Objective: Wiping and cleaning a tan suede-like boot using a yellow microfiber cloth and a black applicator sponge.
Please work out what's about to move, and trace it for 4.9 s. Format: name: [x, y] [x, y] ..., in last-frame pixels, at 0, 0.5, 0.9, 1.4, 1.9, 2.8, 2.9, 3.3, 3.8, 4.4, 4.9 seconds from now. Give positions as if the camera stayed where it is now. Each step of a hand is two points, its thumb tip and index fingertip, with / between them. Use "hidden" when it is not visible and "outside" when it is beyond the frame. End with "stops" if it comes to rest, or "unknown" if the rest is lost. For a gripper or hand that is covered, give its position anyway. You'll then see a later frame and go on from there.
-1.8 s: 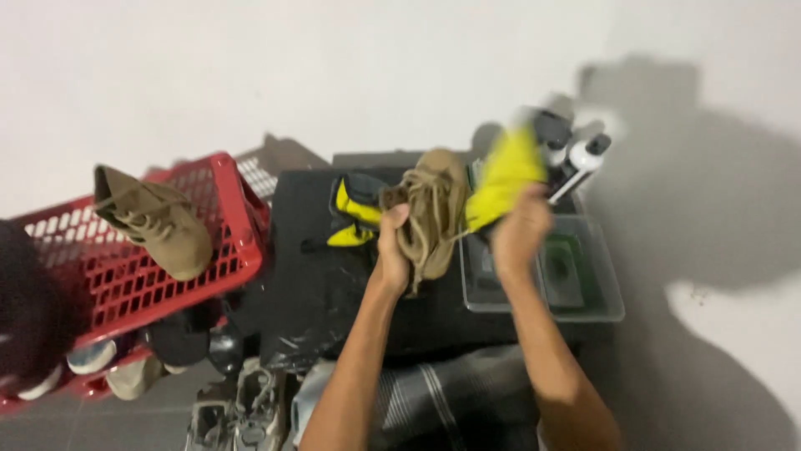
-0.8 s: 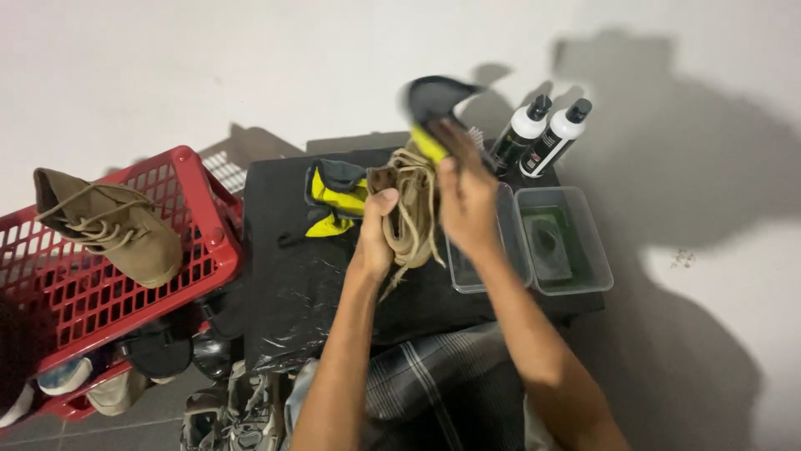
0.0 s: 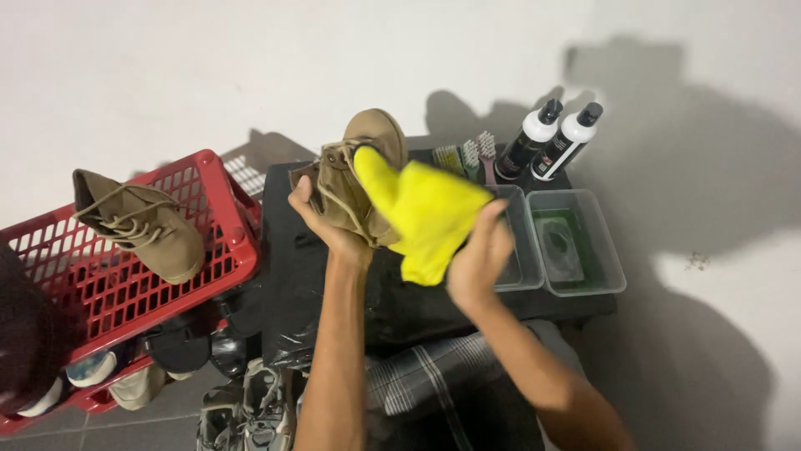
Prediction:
tan lace-up boot: [352, 178] [409, 200] [405, 194] [386, 174] [379, 168] [398, 184] [390, 179] [374, 172] [348, 169] [355, 167] [387, 165]
yellow and grey microfiber cloth: [425, 215] [488, 146] [458, 169] [457, 213] [404, 223] [460, 198] [477, 194] [448, 183] [410, 199] [427, 189] [462, 163]
left hand: [304, 159]/[349, 141] [362, 182]/[400, 161] [364, 188]/[404, 166] [311, 177]/[357, 149] [317, 179]/[341, 164] [371, 170]/[406, 160] [362, 155]/[385, 145] [396, 153]/[365, 159] [347, 163]/[334, 166] [354, 147]/[351, 167] [379, 151]/[373, 167]
right hand: [499, 216]/[458, 223] [498, 190]/[483, 192] [441, 187]/[440, 181] [462, 216]/[458, 217] [393, 258]/[398, 263] [470, 201]/[441, 221] [488, 210]/[465, 226] [418, 216]/[424, 200] [396, 244]/[389, 233] [401, 234]/[395, 217] [441, 199]/[463, 155]

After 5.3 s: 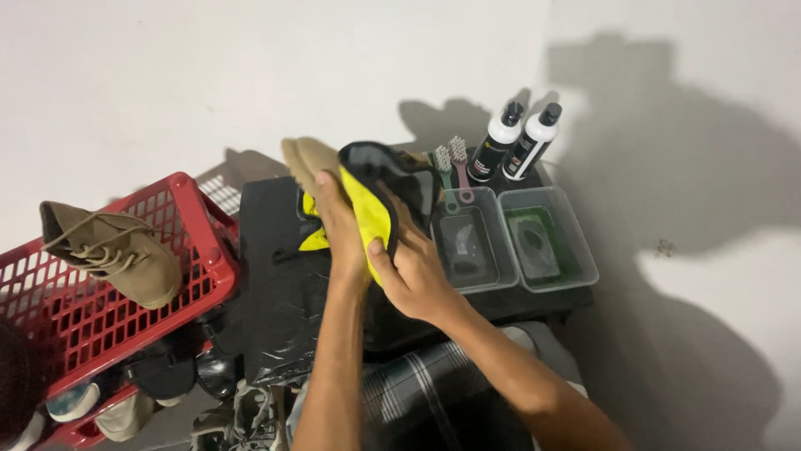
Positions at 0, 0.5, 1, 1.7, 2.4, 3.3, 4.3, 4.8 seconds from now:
tan lace-up boot: [320, 168] [378, 227] [379, 266] [396, 268] [405, 273] [344, 197] [381, 232] [338, 228]
yellow and grey microfiber cloth: [382, 194] [520, 154] [406, 215] [426, 222] [395, 179] [431, 217] [485, 134] [395, 208]
left hand: [333, 157]/[329, 173] [384, 179]/[375, 199] [384, 198]/[399, 182] [403, 183]/[423, 190] [385, 201]/[403, 214] [294, 169]/[330, 153] [317, 204]/[374, 187] [341, 203]/[373, 185]
right hand: [368, 238]/[358, 208] [531, 176]/[520, 135] [398, 215]/[374, 201] [413, 214]/[416, 225] [395, 204]/[399, 180] [449, 195]/[430, 225] [492, 170]/[466, 197] [389, 238]/[409, 277]

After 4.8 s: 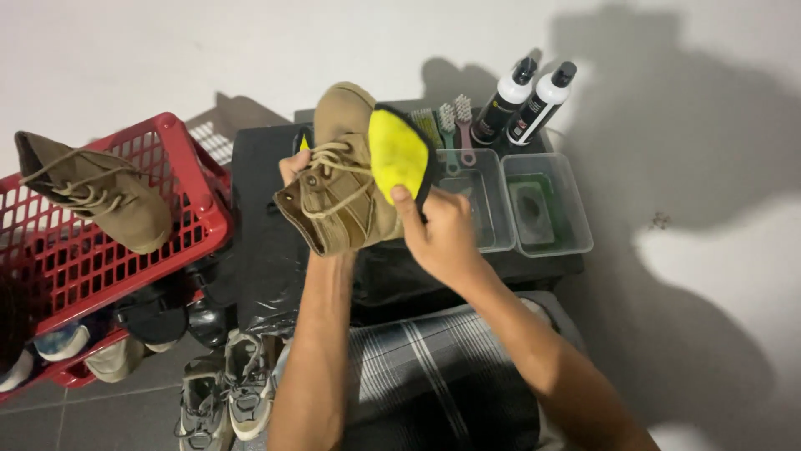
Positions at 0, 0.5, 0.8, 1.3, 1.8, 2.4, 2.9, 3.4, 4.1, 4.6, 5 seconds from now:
tan lace-up boot: [339, 175] [324, 159] [384, 191] [380, 192] [392, 177] [447, 200] [451, 222] [439, 226] [442, 196] [433, 200] [426, 197]
yellow and grey microfiber cloth: [400, 157] [408, 213] [486, 112] [421, 133] [499, 126] [488, 112] [484, 112] [436, 147] [541, 110] [524, 118] [486, 131]
left hand: [344, 148]/[377, 133] [345, 151]/[364, 126] [383, 174]/[392, 143] [370, 175]/[364, 139] [383, 174]/[373, 143] [437, 154]/[420, 135] [476, 191]/[462, 180] [459, 170]/[442, 176] [440, 206]/[422, 153] [435, 218]/[424, 148] [425, 214]/[404, 152]
right hand: [393, 187]/[410, 229] [462, 170]/[448, 221] [471, 155]/[451, 190] [430, 178]/[416, 216] [527, 135]/[489, 166] [479, 132]/[468, 146] [519, 117]/[486, 158] [456, 146]/[464, 199] [493, 144]/[511, 113] [523, 135]/[528, 101] [488, 148]/[474, 130]

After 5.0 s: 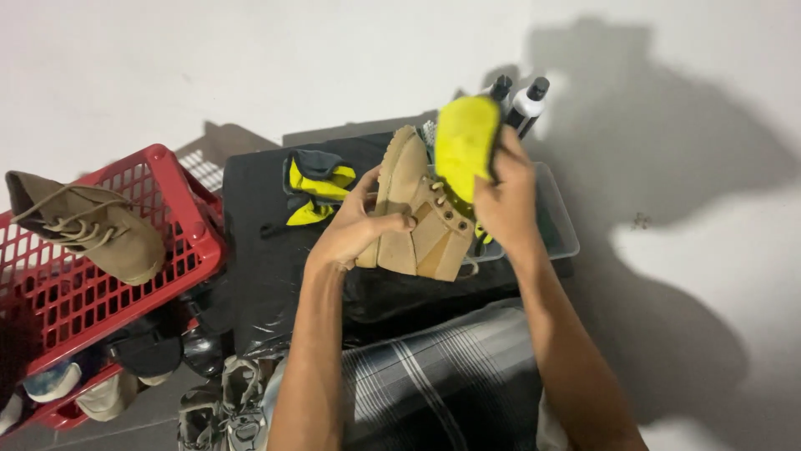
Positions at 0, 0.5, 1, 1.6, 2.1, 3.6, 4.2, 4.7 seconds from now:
tan lace-up boot: [416, 213] [406, 246] [399, 248] [398, 239] [393, 237] [421, 204] [407, 177] [394, 205]
yellow and grey microfiber cloth: [468, 148] [405, 189] [401, 193] [393, 188] [396, 196] [484, 140] [483, 152] [462, 155]
left hand: [415, 229]/[392, 171] [431, 218]/[398, 158] [422, 230]/[392, 168] [405, 210]/[385, 168] [384, 171]/[379, 171] [396, 211]/[386, 162] [379, 187]/[406, 168] [380, 175]/[402, 170]
right hand: [471, 163]/[457, 147] [431, 221]/[392, 200] [428, 223]/[393, 204] [428, 214]/[390, 201] [426, 221]/[386, 211] [488, 166]/[475, 140] [509, 150]/[463, 136] [463, 154]/[435, 188]

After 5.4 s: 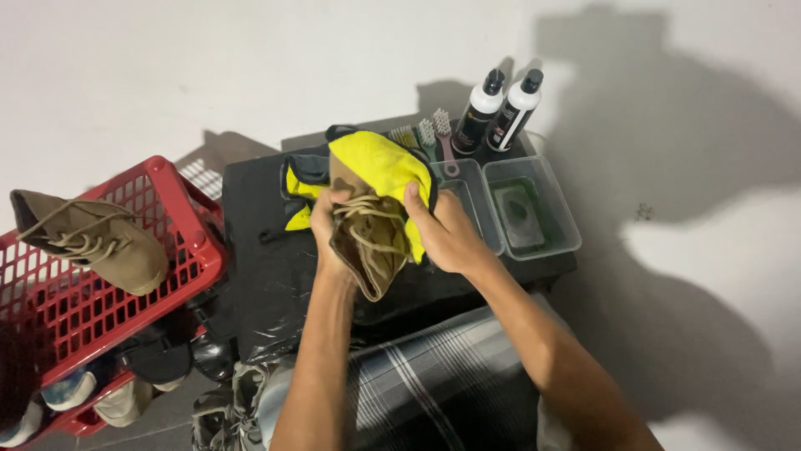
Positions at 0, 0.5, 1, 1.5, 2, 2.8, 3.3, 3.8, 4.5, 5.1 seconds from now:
tan lace-up boot: [369, 225] [358, 207] [381, 221] [395, 227] [382, 275] [407, 268] [372, 231] [369, 237] [361, 215] [326, 216]
yellow and grey microfiber cloth: [388, 173] [445, 159] [441, 154] [422, 154] [434, 219] [478, 203] [512, 157] [511, 146] [473, 155] [406, 208]
left hand: [350, 195]/[369, 191] [333, 192]/[357, 174] [373, 193]/[395, 173] [405, 189]/[401, 192] [416, 223]/[421, 232] [428, 241]/[439, 231] [366, 190]/[379, 195] [345, 191]/[365, 198] [351, 189]/[358, 184] [325, 186]/[338, 177]
right hand: [416, 184]/[415, 238] [514, 139]/[474, 123] [438, 143]/[447, 161] [436, 164]/[416, 139] [437, 173]/[431, 218] [522, 136]/[505, 144] [583, 149]/[545, 115] [504, 153]/[519, 112] [457, 179]/[463, 137] [395, 213]/[404, 235]

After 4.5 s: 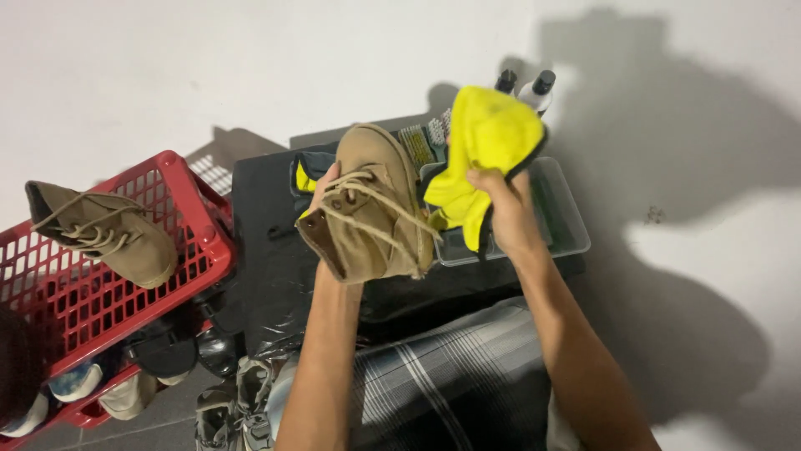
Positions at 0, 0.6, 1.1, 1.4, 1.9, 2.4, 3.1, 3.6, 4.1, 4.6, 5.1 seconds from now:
tan lace-up boot: [372, 210] [338, 211] [346, 218] [327, 210] [332, 214] [354, 236] [318, 187] [333, 155] [370, 171] [384, 224] [396, 211]
yellow and grey microfiber cloth: [486, 153] [419, 204] [422, 177] [403, 238] [407, 206] [437, 174] [403, 210] [419, 227] [506, 121] [342, 175] [376, 165]
left hand: [363, 185]/[370, 180] [337, 181]/[350, 172] [323, 179]/[341, 167] [309, 173]/[331, 158] [298, 173]/[325, 155] [291, 177]/[324, 154] [264, 156]/[308, 128] [310, 150]/[317, 136] [379, 165]/[353, 148] [394, 192]/[372, 165] [371, 140]/[379, 159]
right hand: [469, 176]/[476, 135] [408, 208]/[415, 231] [408, 198]/[418, 215] [409, 257]/[399, 250] [392, 234]/[420, 247] [422, 174]/[422, 200] [380, 206]/[386, 236] [397, 222]/[413, 232] [488, 134]/[488, 99] [367, 184]/[347, 169] [421, 157]/[390, 158]

